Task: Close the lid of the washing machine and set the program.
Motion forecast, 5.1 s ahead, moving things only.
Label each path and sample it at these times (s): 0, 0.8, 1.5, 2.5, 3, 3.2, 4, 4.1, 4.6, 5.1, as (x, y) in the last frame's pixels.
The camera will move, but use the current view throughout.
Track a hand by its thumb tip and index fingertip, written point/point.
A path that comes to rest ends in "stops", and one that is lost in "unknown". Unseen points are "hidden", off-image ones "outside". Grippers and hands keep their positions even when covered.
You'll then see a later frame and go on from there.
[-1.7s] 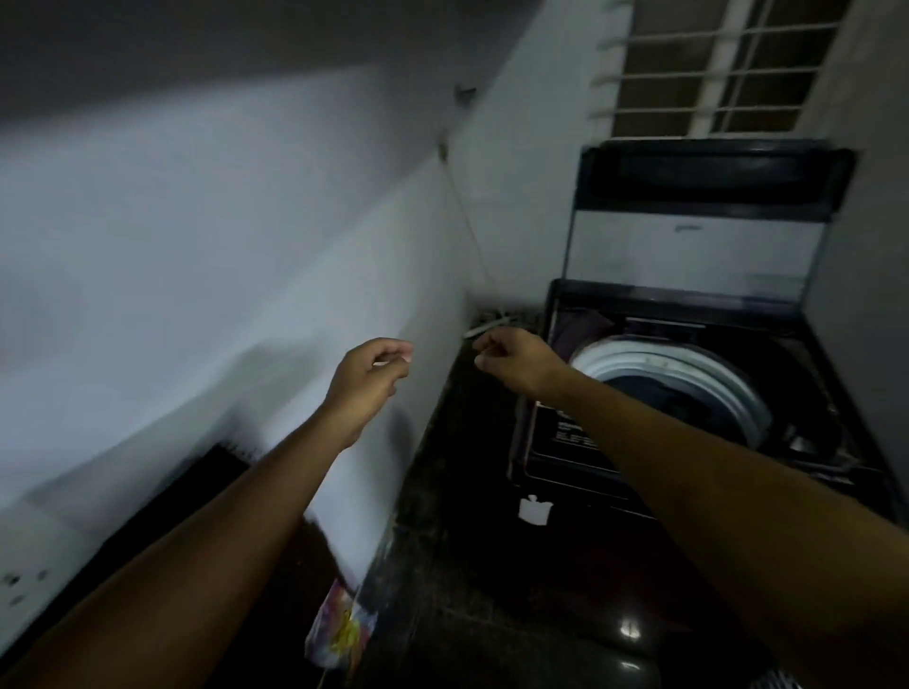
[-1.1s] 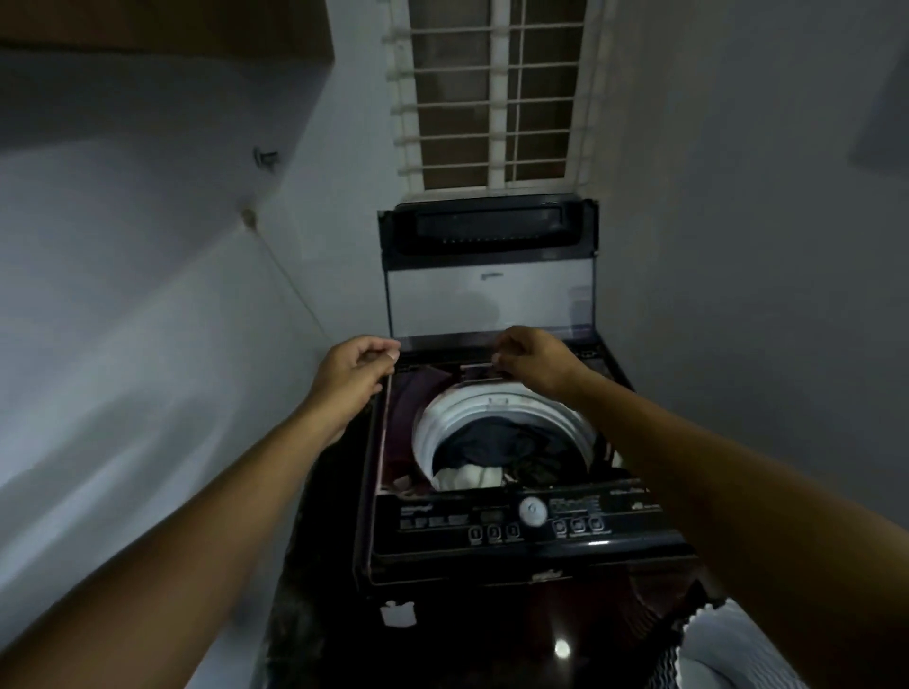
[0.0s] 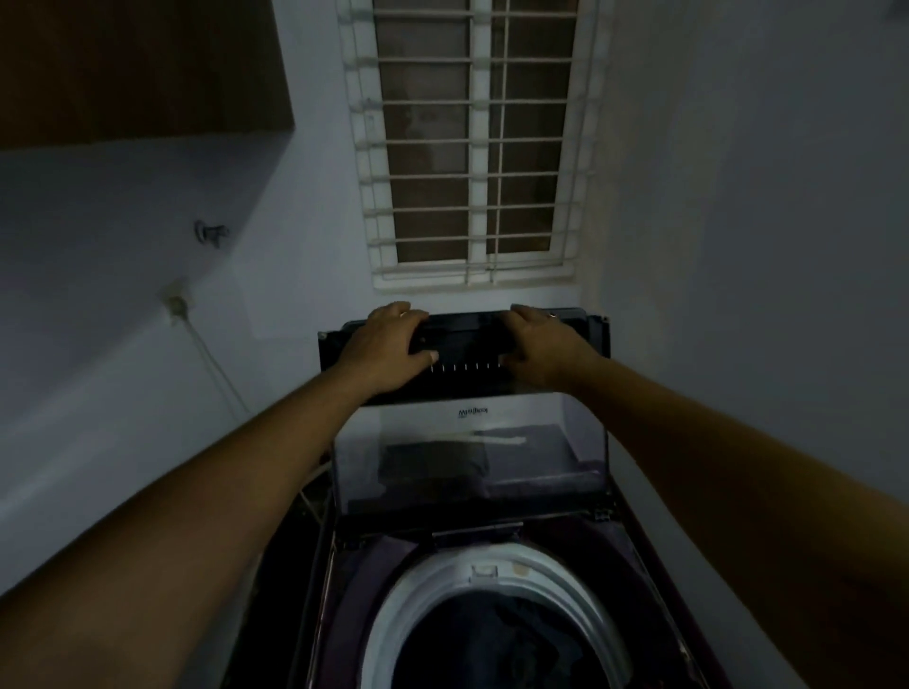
washing machine lid with glass window: (469, 408) (468, 410) (499, 480) (513, 645) (501, 648) (502, 651) stops
left hand: (437, 353)/(425, 310) (434, 382)/(412, 310) (443, 437)/(435, 417) outside outside outside outside outside outside outside
right hand: (501, 360)/(501, 310) (504, 358)/(503, 310) (572, 416)/(568, 415) outside/(591, 681) outside outside outside outside outside outside

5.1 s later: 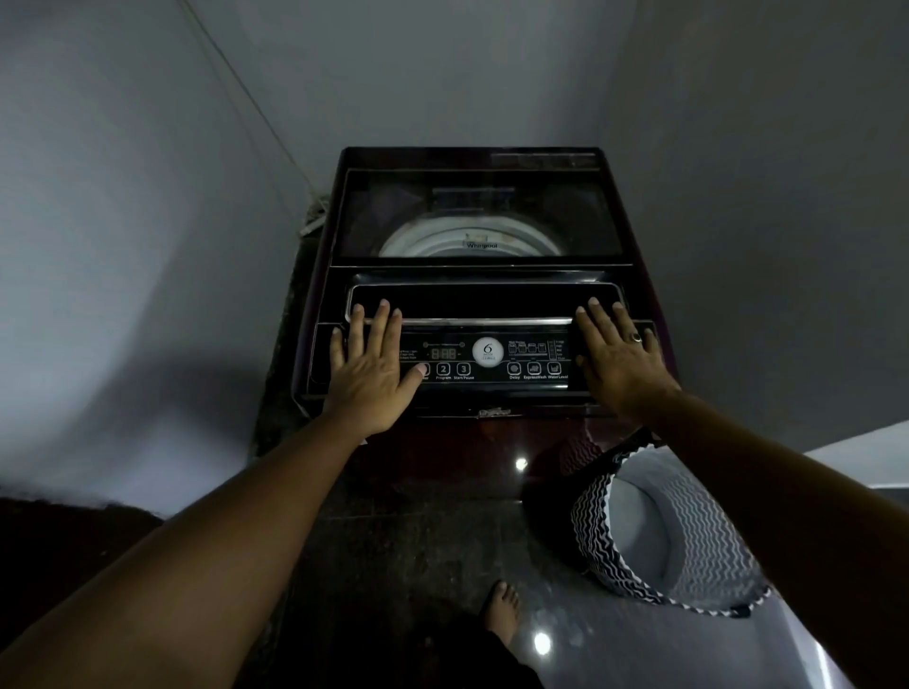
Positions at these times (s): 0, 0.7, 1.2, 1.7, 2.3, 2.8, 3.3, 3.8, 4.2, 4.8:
left hand: (422, 363)/(393, 313) (424, 363)/(394, 314) (429, 366)/(394, 314) (438, 368)/(393, 313) (445, 364)/(394, 313) stops

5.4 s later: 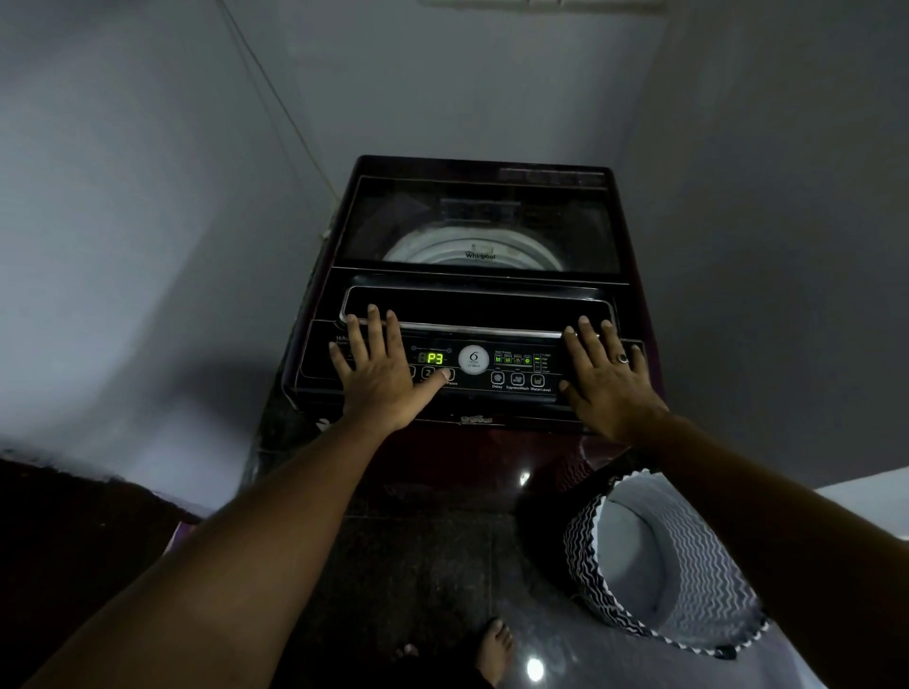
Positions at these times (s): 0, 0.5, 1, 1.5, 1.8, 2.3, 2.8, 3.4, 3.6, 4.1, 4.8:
left hand: (449, 370)/(388, 314) (453, 372)/(388, 314) (411, 418)/(378, 337) (408, 439)/(375, 348) (407, 443)/(375, 348) (406, 448)/(375, 348) stops
right hand: (562, 381)/(574, 328) (561, 381)/(573, 327) (565, 392)/(576, 343) (568, 420)/(582, 360) (566, 425)/(580, 360) (564, 427)/(580, 359) (563, 428)/(580, 360) (559, 432)/(580, 360) stops

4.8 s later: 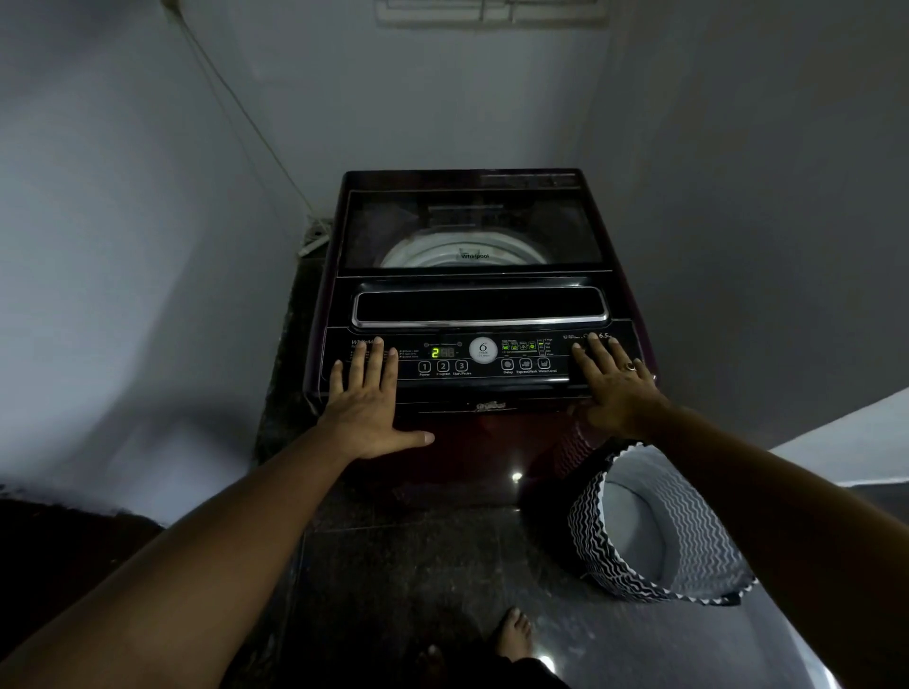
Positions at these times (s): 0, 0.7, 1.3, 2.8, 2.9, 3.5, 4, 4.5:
left hand: (434, 439)/(389, 348) (437, 437)/(390, 348) (441, 435)/(387, 348) (438, 443)/(393, 355) (437, 447)/(392, 358) (444, 448)/(392, 360) (432, 464)/(393, 363) (430, 466)/(391, 365)
right hand: (567, 411)/(579, 342) (574, 421)/(579, 342) (571, 428)/(582, 343) (574, 431)/(584, 350) (576, 432)/(584, 353) (573, 439)/(585, 359) (579, 446)/(583, 359) (569, 447)/(584, 358)

